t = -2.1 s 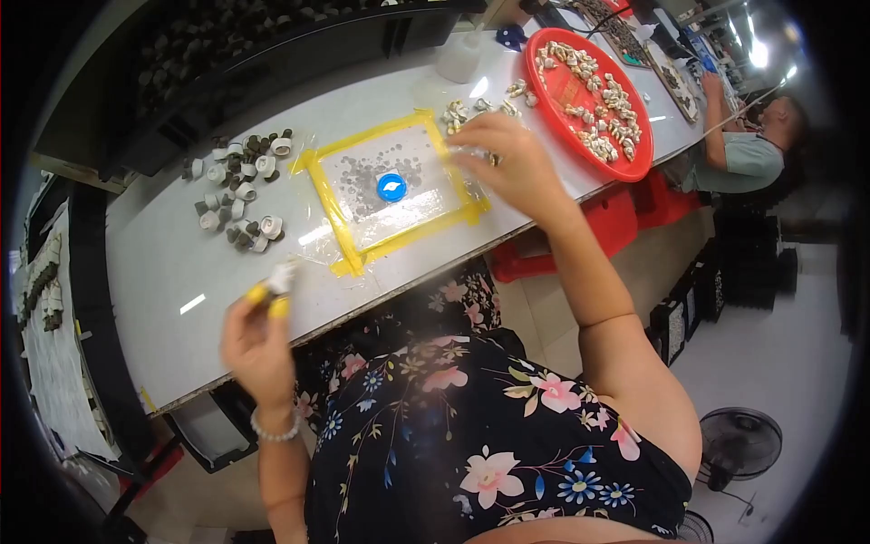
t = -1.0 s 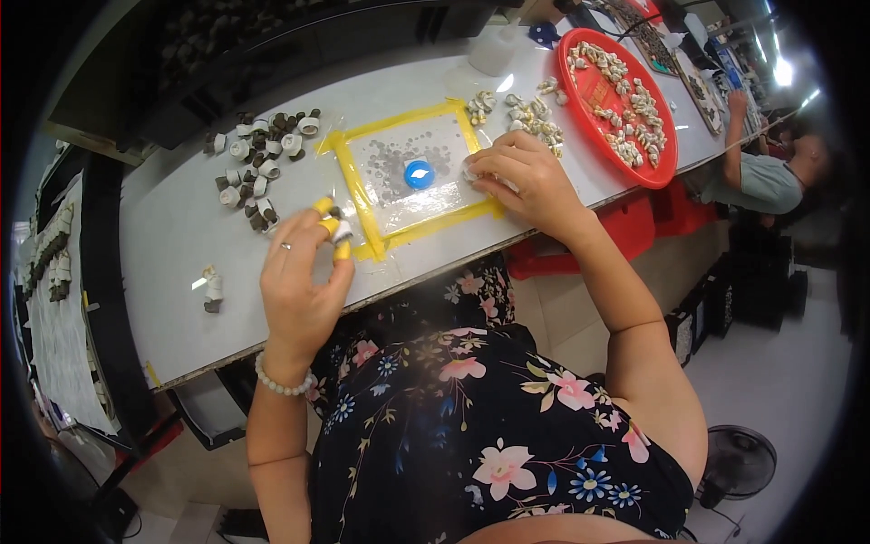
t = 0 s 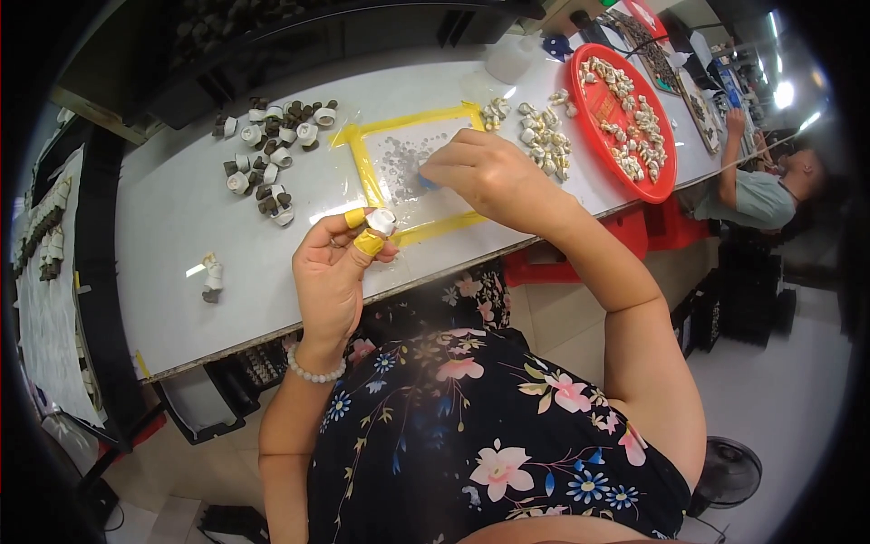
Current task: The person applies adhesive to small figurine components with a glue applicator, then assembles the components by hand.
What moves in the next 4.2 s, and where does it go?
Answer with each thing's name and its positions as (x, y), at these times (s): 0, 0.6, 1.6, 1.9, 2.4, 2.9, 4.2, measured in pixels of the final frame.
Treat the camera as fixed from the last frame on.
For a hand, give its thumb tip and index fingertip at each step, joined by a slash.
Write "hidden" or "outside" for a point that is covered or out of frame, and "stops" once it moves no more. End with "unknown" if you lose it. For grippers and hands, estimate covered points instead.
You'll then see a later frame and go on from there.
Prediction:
white and brown figurine base: (381, 223) (399, 214) (388, 253) (263, 289) (230, 283) hidden (225, 288)
white and gold figurine top: (444, 169) (436, 171) (405, 243) (265, 270) (232, 264) hidden (228, 268)
white and gold figurine top: hidden hidden hidden hidden (481, 134) (467, 154) (439, 166)
left hand: (370, 234)/(367, 208) (387, 229)/(386, 203) (376, 270)/(368, 254) (268, 306)/(256, 299) (243, 296)/(219, 285) (292, 244)/(262, 214) (328, 245)/(315, 206)
right hand: (457, 183)/(435, 170) (453, 173)/(439, 156) (453, 213)/(442, 201) (505, 120)/(509, 111) (496, 140)/(493, 127) (479, 158)/(472, 137) (452, 172)/(443, 153)

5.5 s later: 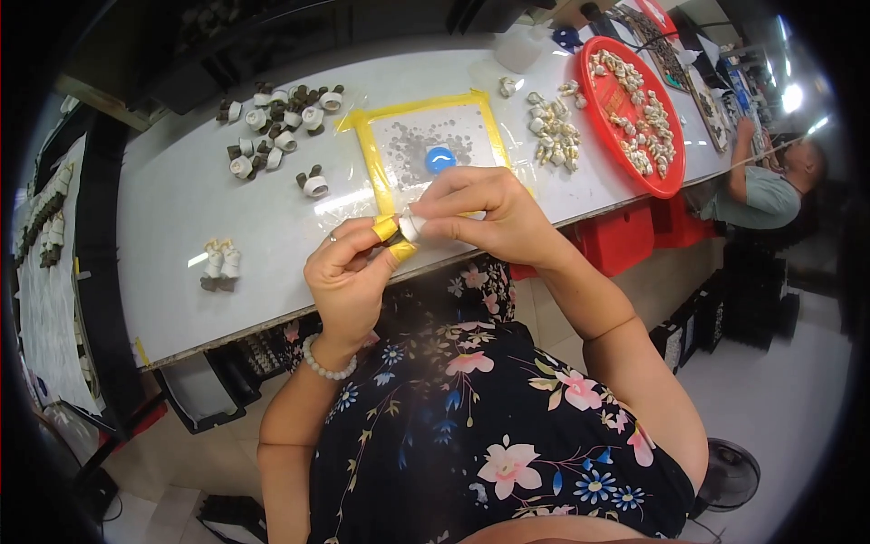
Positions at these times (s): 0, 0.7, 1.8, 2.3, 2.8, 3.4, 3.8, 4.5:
white and brown figurine base: (405, 228) (263, 276) (240, 279) stops
white and gold figurine top: (419, 220) (268, 256) (243, 259) stops
white and brown figurine base: (314, 184) (314, 184) (363, 225) (392, 217) (399, 212) (406, 238) (281, 277) (264, 281)
white and gold figurine top: (507, 87) (502, 88) hidden (441, 159) (418, 200) (420, 228) (284, 258) (270, 259)
white and gold figurine top: hidden hidden hidden hidden hidden hidden (538, 122) (450, 159)
left hand: (396, 247)/(390, 224) (272, 298)/(264, 290) (359, 248)/(353, 210) (380, 234)/(378, 202) (387, 226)/(386, 200) (388, 253)/(382, 234) (286, 295)/(276, 292) (248, 186)/(241, 161)
right hand: (431, 228)/(417, 211) (521, 93)/(504, 80) (455, 166)/(441, 157) (458, 169)/(439, 147) (434, 212)/(416, 186) (452, 217)/(435, 196) (544, 129)/(543, 116) (464, 167)/(454, 149)

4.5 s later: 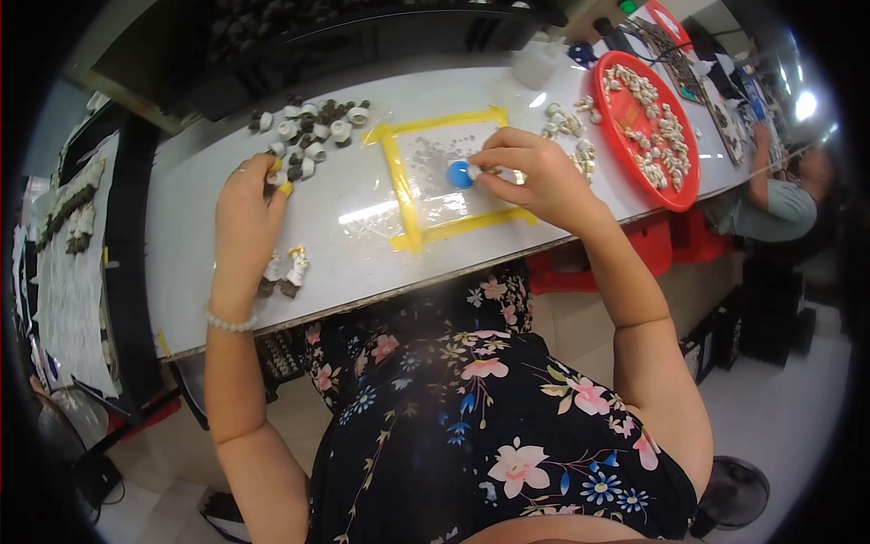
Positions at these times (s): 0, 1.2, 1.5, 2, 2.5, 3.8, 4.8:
white and brown figurine base: (276, 177) (394, 234) (396, 242) (422, 234) (425, 238) (304, 288) (297, 282)
white and gold figurine top: (474, 171) (476, 165) (473, 169) (443, 223) (436, 230) (313, 266) (310, 258)
left hand: (281, 189)/(274, 164) (375, 257)/(383, 226) (378, 269)/(390, 231) (417, 255)/(409, 220) (415, 256)/(413, 236) (321, 291)/(289, 283) (307, 287)/(265, 256)
right hand: (488, 180)/(478, 162) (485, 172)/(474, 156) (484, 177)/(473, 157) (456, 233)/(445, 211) (450, 240)/(435, 220) (477, 236)/(461, 219) (481, 238)/(467, 222)

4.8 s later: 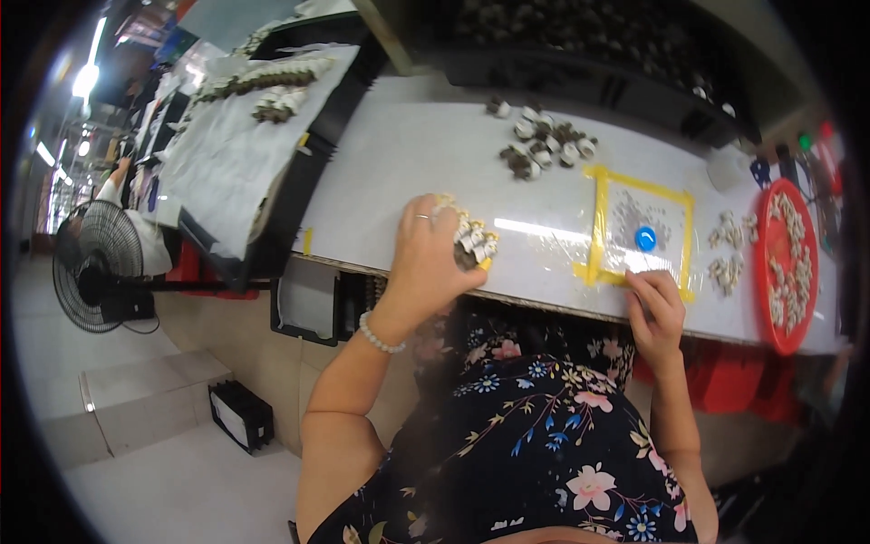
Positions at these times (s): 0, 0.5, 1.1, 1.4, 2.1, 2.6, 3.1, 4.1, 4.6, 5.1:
white and brown figurine base: (474, 256) (450, 249) hidden hidden hidden hidden hidden hidden hidden hidden
white and gold figurine top: (489, 242) (465, 234) hidden hidden hidden hidden hidden hidden hidden hidden
white and brown figurine base: (499, 107) (499, 107) (499, 107) (499, 107) (499, 107) (484, 134) (469, 161) (600, 257) (606, 263) (606, 263)
white and gold figurine top: hidden hidden hidden hidden hidden hidden (715, 256) (668, 265) (668, 267) (662, 253)
left hand: (473, 265)/(451, 220) (456, 261)/(429, 214) (247, 108)/(220, 110) (253, 104)/(231, 107) (204, 92)/(212, 81) (463, 123)/(487, 99) (456, 176)/(460, 151) (579, 256)/(599, 235) (589, 273)/(597, 243) (585, 276)/(592, 245)
right hand: (632, 296)/(630, 276) (632, 290)/(629, 269) (632, 288)/(630, 267) (630, 288)/(628, 266) (632, 290)/(630, 269) (728, 279)/(734, 261) (714, 268)/(721, 253) (668, 282)/(673, 263) (669, 287)/(672, 269) (664, 274)/(664, 255)

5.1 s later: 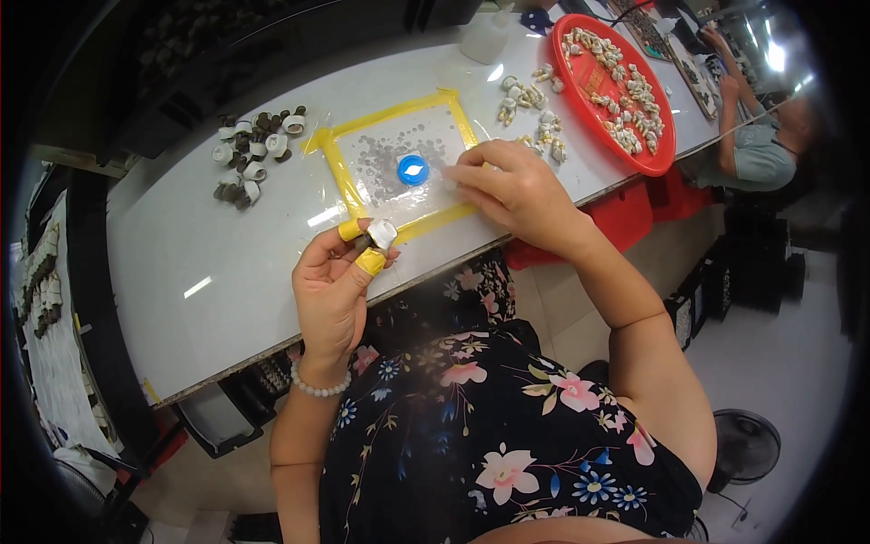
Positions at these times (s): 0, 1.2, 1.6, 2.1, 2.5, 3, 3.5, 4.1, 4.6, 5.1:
white and brown figurine base: (381, 234) (389, 228) (395, 234) (265, 269) (222, 288) stops
white and gold figurine top: (449, 173) (412, 209) (408, 224) (272, 252) (221, 265) stops
white and brown figurine base: (249, 193) (249, 193) (249, 193) (249, 193) (249, 193) (258, 210) (372, 228) (378, 225) stops
white and gold figurine top: hidden hidden hidden hidden (529, 142) (469, 183) (462, 169) (421, 164) (424, 166) (404, 207)
left hand: (370, 259)/(360, 221) (382, 250)/(374, 218) (386, 252)/(381, 228) (269, 291)/(252, 275) (226, 283)/(201, 268) (261, 222)/(249, 196) (358, 238)/(356, 211) (368, 241)/(361, 211) (371, 244)/(361, 213) unknown
right hand: (467, 191)/(453, 174) (432, 213)/(414, 189) (425, 234)/(406, 213) (520, 164)/(514, 141) (528, 151)/(510, 123) (475, 194)/(484, 173) (474, 183)/(461, 161) (437, 172)/(421, 158) (439, 171)/(421, 154) (421, 213)/(399, 192)

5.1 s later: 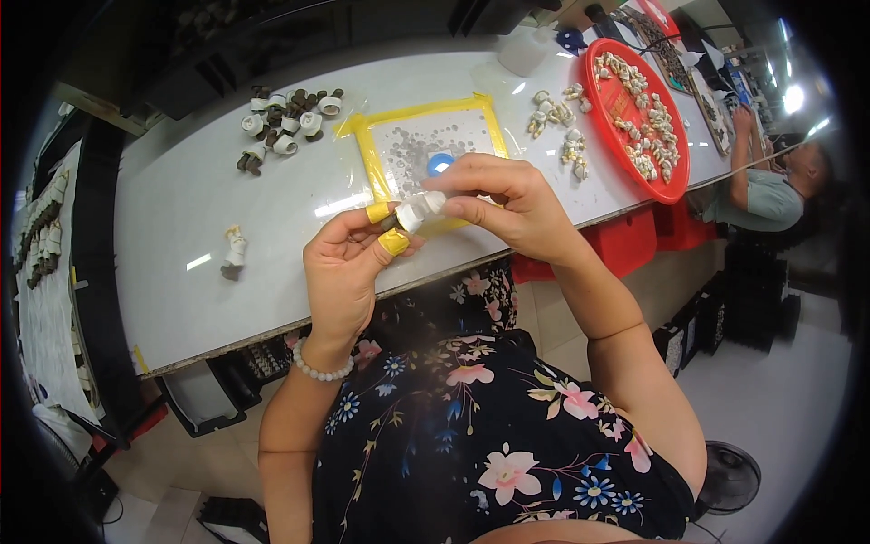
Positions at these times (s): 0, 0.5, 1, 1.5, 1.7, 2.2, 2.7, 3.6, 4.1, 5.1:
white and brown figurine base: (407, 222) (409, 228) (273, 258) (248, 263) (248, 263) (248, 262) (248, 262) (248, 262) (248, 262) hidden
white and gold figurine top: (431, 203) (422, 220) (274, 236) (251, 242) (251, 242) (252, 241) (252, 240) (252, 240) (252, 240) hidden
white and brown figurine base: (252, 158) (252, 158) (252, 158) (252, 158) (252, 158) (305, 187) (395, 220) (404, 231) (290, 268) (273, 272)
white and gold figurine top: hidden hidden (544, 117) (512, 133) (517, 140) (447, 165) (448, 164) (417, 223) (291, 248) (278, 248)
white and brown figurine base: (284, 144) (284, 144) (284, 144) (284, 144) (284, 144) (284, 144) (284, 144) (284, 144) (284, 144) (288, 165)
right hand: (448, 210)/(429, 187) (439, 231)/(419, 210) (549, 125)/(550, 115) (531, 146)/(523, 128) (527, 151)/(522, 134) (466, 173)/(452, 159) (464, 173)/(450, 152) (433, 236)/(416, 210) (555, 114)/(557, 98) (464, 171)/(452, 161)

